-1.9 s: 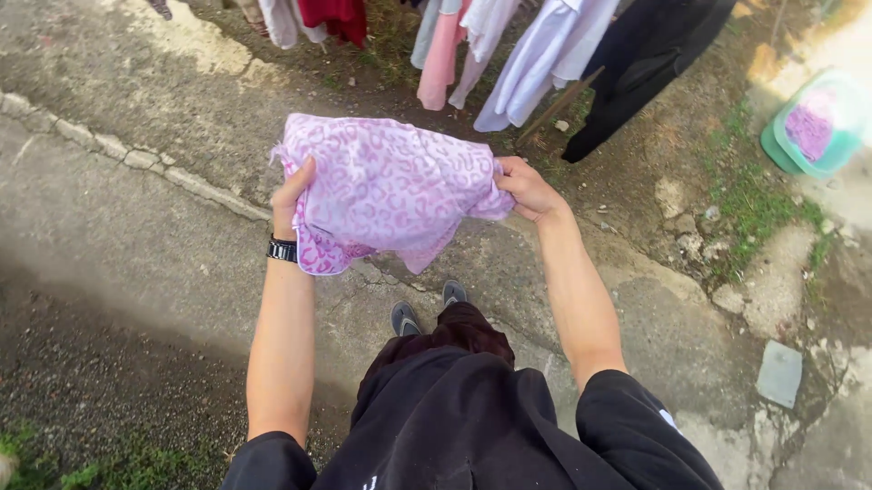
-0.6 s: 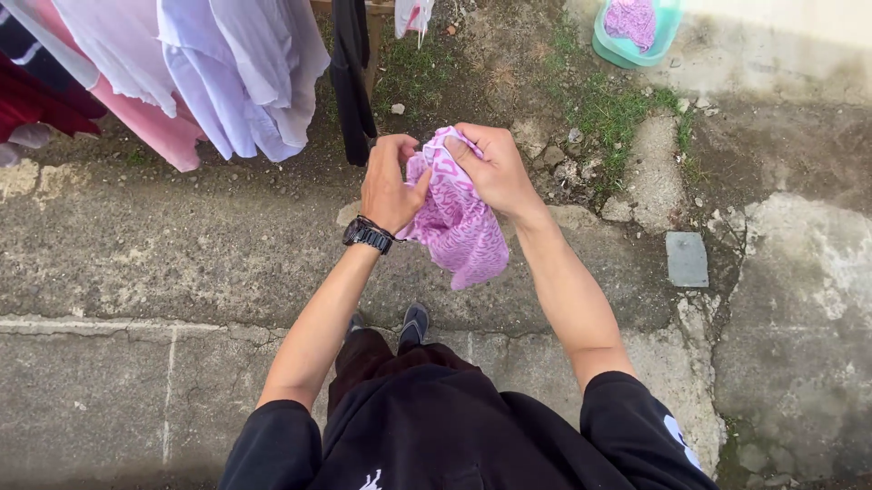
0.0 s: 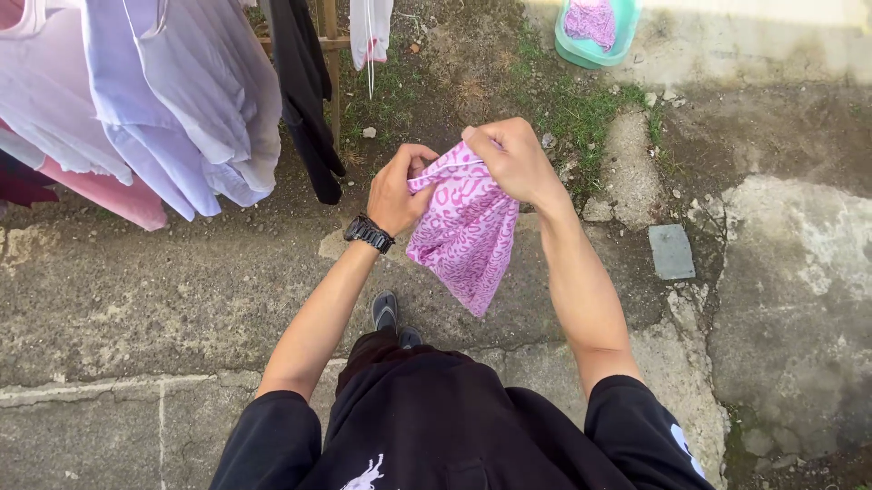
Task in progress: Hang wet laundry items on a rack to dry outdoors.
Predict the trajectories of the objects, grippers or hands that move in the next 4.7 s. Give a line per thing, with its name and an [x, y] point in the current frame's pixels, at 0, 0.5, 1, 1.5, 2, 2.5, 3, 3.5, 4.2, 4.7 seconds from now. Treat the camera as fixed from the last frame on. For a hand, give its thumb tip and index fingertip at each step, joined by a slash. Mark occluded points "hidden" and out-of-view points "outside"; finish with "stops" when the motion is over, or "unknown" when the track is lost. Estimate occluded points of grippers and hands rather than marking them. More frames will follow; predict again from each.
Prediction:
pink leopard-print shirt: [466, 225] [426, 181] [391, 229] [410, 207] [470, 196] [470, 195] [471, 185] [447, 181] [392, 199] [422, 204]
white wire hanger: [371, 52] [371, 52] [416, 28] [406, 94] [535, 100] [614, 209] [553, 184] [520, 170] [466, 151] [435, 154]
left hand: [436, 180]/[429, 160] [409, 167]/[405, 173] [422, 175]/[416, 157] [448, 161]/[455, 140] [441, 131]/[433, 130] [456, 107]/[446, 130] [533, 154]/[519, 160] [508, 136]/[492, 129] [432, 83]/[411, 98] [426, 127]/[411, 130]
right hand: [469, 134]/[490, 165] [456, 72]/[464, 94] [419, 38]/[406, 23] [442, 171]/[437, 140] [529, 149]/[530, 141] [637, 240]/[631, 224] [556, 203]/[552, 194] [479, 216]/[484, 171] [470, 179]/[468, 184] [532, 108]/[536, 123]

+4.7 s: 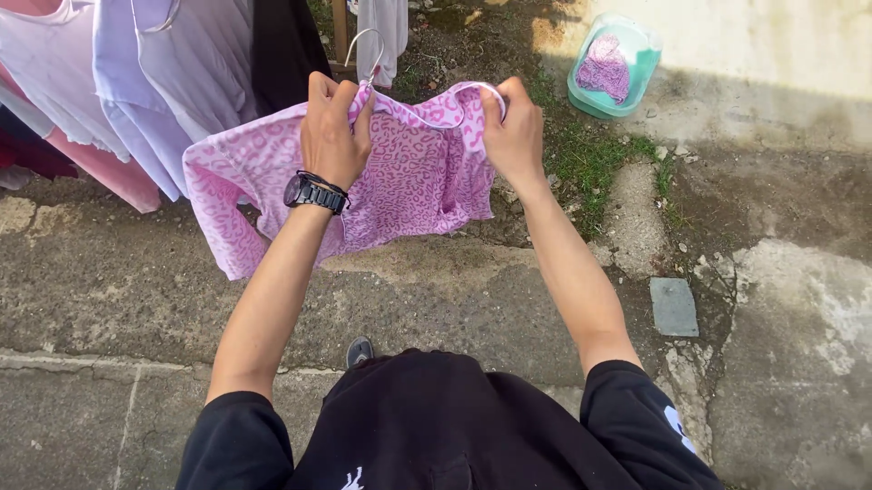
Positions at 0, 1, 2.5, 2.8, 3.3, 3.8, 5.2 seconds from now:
pink leopard-print shirt: [368, 177] [430, 188] [374, 82] [370, 87] [365, 79] [367, 88] [355, 94]
white wire hanger: [361, 116] [390, 88] outside outside outside hidden hidden
left hand: [370, 100]/[354, 102] [397, 85]/[388, 81] [346, 103]/[342, 107] [346, 114]/[344, 106] [349, 132]/[347, 124] [313, 124]/[313, 124] [322, 150]/[324, 148]
right hand: [478, 95]/[485, 112] [458, 112]/[462, 107] [371, 111]/[368, 107] [367, 111]/[364, 105] [355, 131]/[358, 123] [384, 138]/[379, 147] [345, 151]/[348, 153]

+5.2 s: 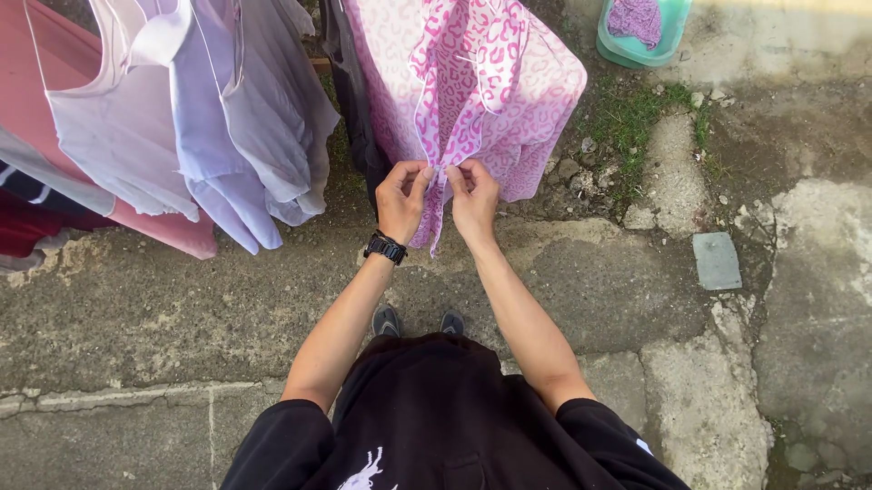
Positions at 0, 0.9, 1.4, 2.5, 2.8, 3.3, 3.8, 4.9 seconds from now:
left hand: [429, 171]/[428, 166] [428, 160]/[427, 157] [427, 160]/[423, 164] [433, 187]/[435, 176] [412, 184]/[414, 180] [422, 198]/[417, 186] [422, 195]/[417, 184] [420, 195]/[416, 198]
right hand: [449, 167]/[451, 168] [435, 166]/[445, 168] [435, 171]/[444, 172] [438, 191]/[444, 184] [439, 188]/[439, 188] [435, 198]/[434, 187] [439, 199]/[433, 188] [428, 203]/[440, 200]

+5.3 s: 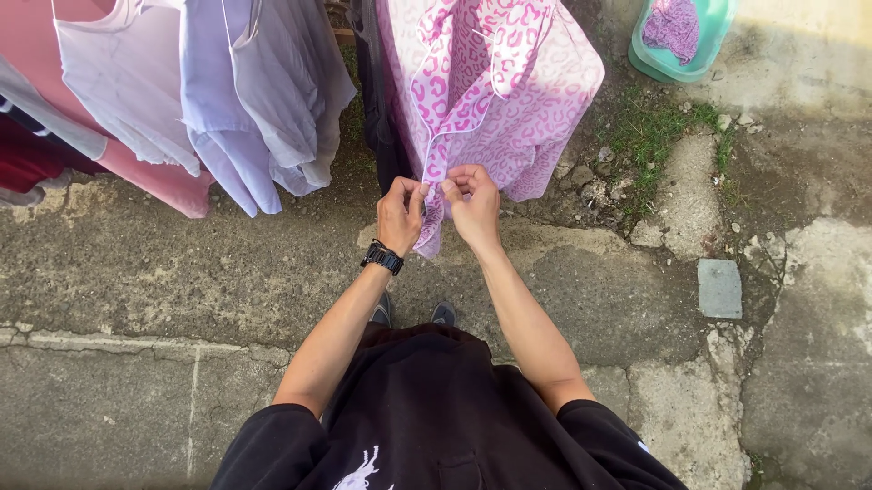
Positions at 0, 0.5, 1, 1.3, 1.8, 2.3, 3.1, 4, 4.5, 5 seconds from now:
pink leopard-print shirt: [477, 98] [478, 94] [475, 94] [476, 97] [472, 102] [476, 106] [460, 126] [451, 132] [448, 134] [443, 135]
left hand: [423, 181]/[418, 188] [429, 179]/[421, 183] [424, 178]/[420, 183] [428, 182]/[420, 184] [430, 181]/[426, 187] [439, 211]/[439, 209] [427, 217]/[426, 215] [414, 218]/[415, 212] [417, 226]/[413, 222] [410, 227]/[410, 222]
right hand: [446, 181]/[451, 174] [436, 189]/[445, 192] [435, 186]/[436, 192] [437, 191]/[444, 189] [443, 185]/[442, 191] [448, 188]/[450, 184] [436, 226]/[439, 219] [432, 222]/[425, 221] [421, 229]/[427, 229] [423, 229]/[423, 233]

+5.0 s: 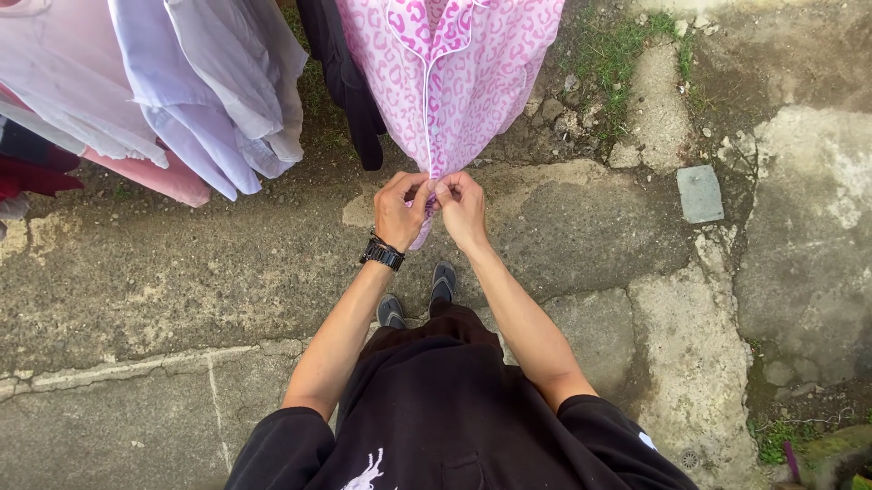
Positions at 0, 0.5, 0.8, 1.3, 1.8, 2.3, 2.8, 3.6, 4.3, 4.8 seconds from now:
left hand: [429, 182]/[427, 176] [426, 187]/[427, 177] [427, 179]/[424, 170] [425, 180]/[424, 171] [427, 187]/[424, 185] [430, 188]/[426, 190] [427, 187]/[422, 193] [427, 188]/[420, 189] [427, 182]/[423, 190] [438, 207]/[432, 186]
right hand: [438, 184]/[439, 188] [436, 190]/[442, 188] [434, 182]/[443, 180] [437, 187]/[441, 179] [436, 190]/[443, 189] [438, 196]/[443, 197] [434, 198]/[442, 199] [438, 179]/[441, 184] [439, 170]/[436, 181] [447, 174]/[440, 170]

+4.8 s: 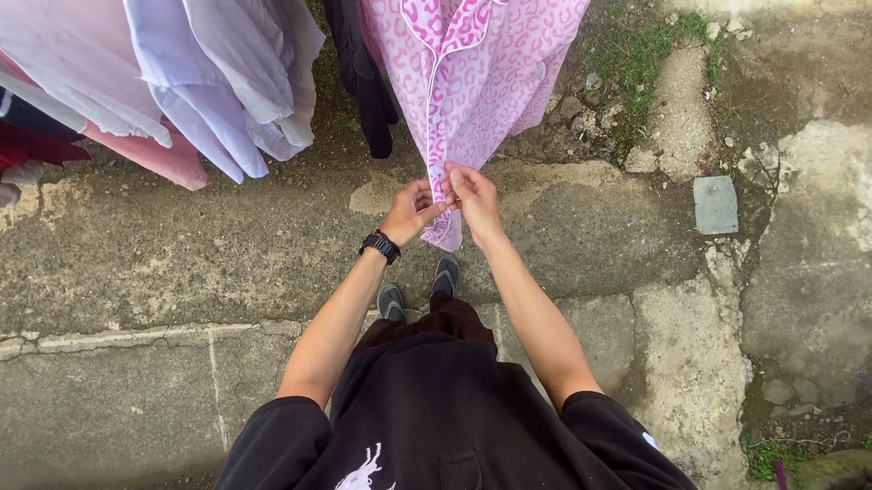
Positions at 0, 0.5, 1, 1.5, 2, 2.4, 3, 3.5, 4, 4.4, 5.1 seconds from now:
pink leopard-print shirt: [463, 82] [468, 90] [459, 91] [468, 99] [463, 101] [464, 98] [464, 94] [464, 95] [460, 100] stops
left hand: [443, 206]/[438, 184] [433, 207]/[448, 193] [440, 208]/[433, 185] [426, 199]/[425, 192] [434, 194]/[432, 192] [435, 194]/[435, 188] [433, 194]/[431, 192] [431, 198]/[432, 194] [425, 192]/[425, 189] [424, 189]/[424, 187] [430, 198]/[429, 193]
right hand: [453, 173]/[446, 169] [449, 201]/[453, 195] [438, 202]/[449, 195] [453, 205]/[454, 197] [448, 198]/[445, 194] [451, 197]/[447, 192] [448, 198]/[445, 194] [436, 201]/[441, 197] [434, 200]/[441, 201] [434, 196]/[441, 196] [439, 200]/[448, 200]

